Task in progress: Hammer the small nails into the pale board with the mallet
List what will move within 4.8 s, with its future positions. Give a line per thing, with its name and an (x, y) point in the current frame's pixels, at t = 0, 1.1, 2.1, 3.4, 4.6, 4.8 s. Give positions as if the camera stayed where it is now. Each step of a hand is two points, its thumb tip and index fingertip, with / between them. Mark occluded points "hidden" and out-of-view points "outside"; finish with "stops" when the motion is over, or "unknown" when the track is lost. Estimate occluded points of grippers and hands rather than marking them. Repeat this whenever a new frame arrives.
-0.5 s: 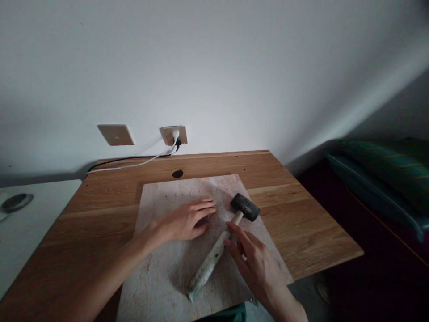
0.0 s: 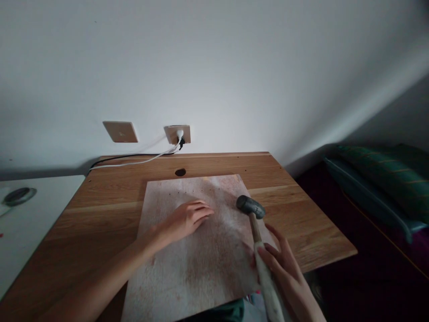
rubber mallet with pale handle: (259, 243) (270, 246) (279, 253) (245, 234) (200, 240) (208, 236)
bunch of small nails: hidden (213, 217) (203, 213) stops
small metal nail: hidden hidden (236, 212) (164, 221) stops
left hand: (207, 215)/(215, 215) (214, 215)/(218, 217) (234, 213)/(234, 215) (162, 220)/(165, 224) (164, 223)/(163, 205) (164, 223)/(164, 204)
right hand: (257, 243)/(255, 228) (270, 259)/(264, 266) (284, 259)/(267, 262) (241, 247)/(241, 250) (198, 270)/(201, 247) (206, 261)/(208, 244)

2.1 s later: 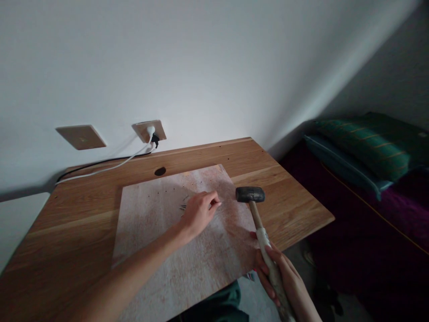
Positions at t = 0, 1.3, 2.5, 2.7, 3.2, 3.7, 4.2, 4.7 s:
rubber mallet with pale handle: (262, 235) (227, 224) (180, 240) (189, 233) (235, 226) (236, 227) (233, 226) (230, 228)
small metal nail: (219, 203) (143, 226) (144, 226) (145, 225) (139, 226) hidden hidden hidden
small metal nail: hidden hidden hidden hidden hidden (192, 195) (151, 217) (157, 220)
left hand: (218, 204)/(217, 207) (141, 226)/(145, 229) (145, 228)/(142, 210) (145, 228)/(142, 208) (151, 227)/(150, 215) (183, 198)/(189, 202) (150, 221)/(154, 220) (155, 221)/(159, 221)
right hand: (265, 241)/(252, 246) (222, 238)/(226, 240) (175, 272)/(183, 246) (184, 261)/(191, 241) (231, 244)/(234, 237) (236, 243)/(234, 237) (230, 244)/(232, 233) (228, 243)/(230, 235)

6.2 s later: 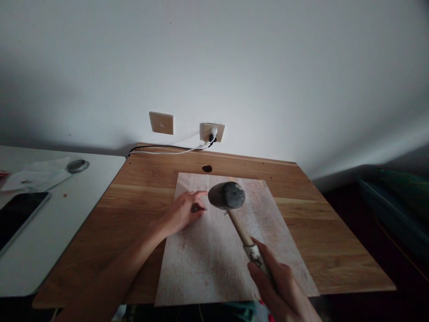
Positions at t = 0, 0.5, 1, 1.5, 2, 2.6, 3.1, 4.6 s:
rubber mallet with pale handle: (244, 234) (262, 240) (277, 246) (277, 246) (277, 246) (275, 246) (271, 243) (278, 240)
small metal nail: hidden hidden hidden (214, 201) (213, 209) (214, 210) stops
left hand: (203, 211)/(208, 203) (202, 213)/(209, 198) (222, 209)/(229, 215) (213, 202)/(218, 204) (211, 209)/(213, 211) (211, 211)/(214, 213) (213, 212)/(215, 214) (210, 214)/(216, 202)
right hand: (248, 263)/(244, 239) (265, 258)/(261, 246) (282, 260)/(273, 250) (282, 261)/(271, 249) (281, 260)/(271, 250) (280, 260)/(271, 249) (276, 258)/(267, 249) (283, 262)/(274, 245)

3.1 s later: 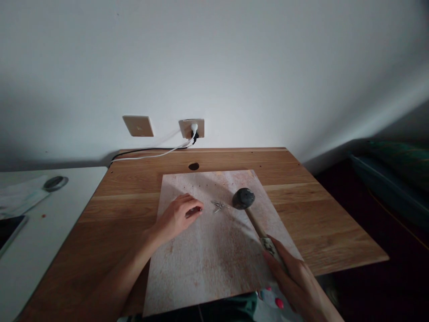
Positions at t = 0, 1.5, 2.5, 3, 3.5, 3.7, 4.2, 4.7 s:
rubber mallet with pale handle: (261, 234) (266, 231) (243, 244) (258, 239) (265, 239) (264, 240) (246, 240) (247, 237)
small metal nail: (201, 210) (201, 212) (208, 209) stops
left hand: (200, 211)/(202, 213) (198, 214)/(203, 200) (204, 208)/(210, 209) (210, 210)/(210, 213) (209, 210)/(209, 214) (209, 211)/(208, 214) (205, 211)/(213, 196) (207, 211)/(215, 193)
right hand: (265, 250)/(259, 240) (269, 253)/(265, 236) (253, 267)/(242, 245) (263, 256)/(253, 240) (271, 256)/(262, 242) (272, 259)/(262, 243) (257, 268)/(247, 243) (257, 265)/(248, 240)

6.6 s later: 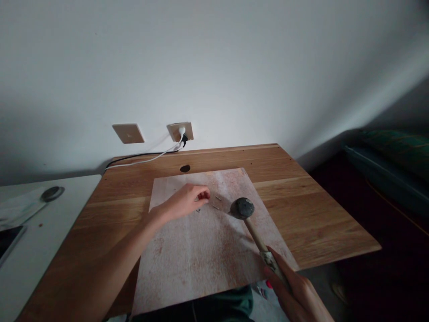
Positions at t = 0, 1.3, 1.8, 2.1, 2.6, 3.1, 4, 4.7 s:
rubber mallet with pale handle: (259, 243) (258, 243) (262, 233) (246, 237) (239, 234) (241, 236) (267, 244) (267, 242)
small metal nail: (208, 198) (208, 208) (208, 208) (208, 208) (208, 208) (209, 208) hidden hidden
left hand: (207, 201)/(209, 202) (207, 209)/(212, 202) (206, 209)/(213, 200) (205, 210)/(214, 194) (204, 210)/(212, 193) (205, 210)/(212, 189) (214, 210)/(220, 212) (218, 207)/(220, 208)
right hand: (264, 266)/(260, 248) (266, 269)/(261, 247) (265, 247)/(260, 234) (253, 260)/(248, 238) (247, 254)/(242, 234) (245, 256)/(241, 236) (274, 266)/(269, 249) (272, 261)/(267, 244)

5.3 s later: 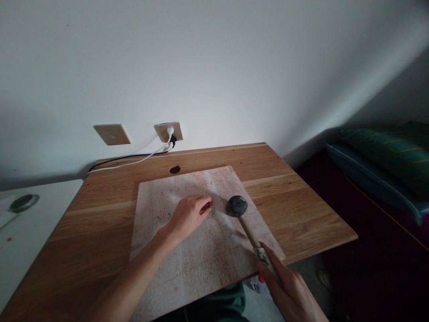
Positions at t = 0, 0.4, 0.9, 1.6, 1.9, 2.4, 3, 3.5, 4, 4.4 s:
rubber mallet with pale handle: (254, 241) (254, 240) (252, 240) (250, 240) (250, 239) (237, 236) (239, 235) (242, 235) (262, 238) (259, 237)
left hand: (208, 208)/(210, 209) (208, 208)/(210, 209) (207, 208)/(209, 210) (206, 208)/(211, 199) (207, 208)/(212, 198) (206, 209)/(211, 194) (205, 209)/(210, 186) (206, 209)/(211, 186) (216, 213)/(220, 214) (212, 200)/(218, 203)
right hand: (259, 261)/(254, 244) (259, 260)/(256, 244) (257, 261)/(255, 244) (254, 261)/(253, 242) (254, 261)/(253, 241) (243, 253)/(238, 235) (243, 258)/(240, 237) (245, 255)/(243, 237) (269, 257)/(265, 241) (264, 255)/(259, 239)

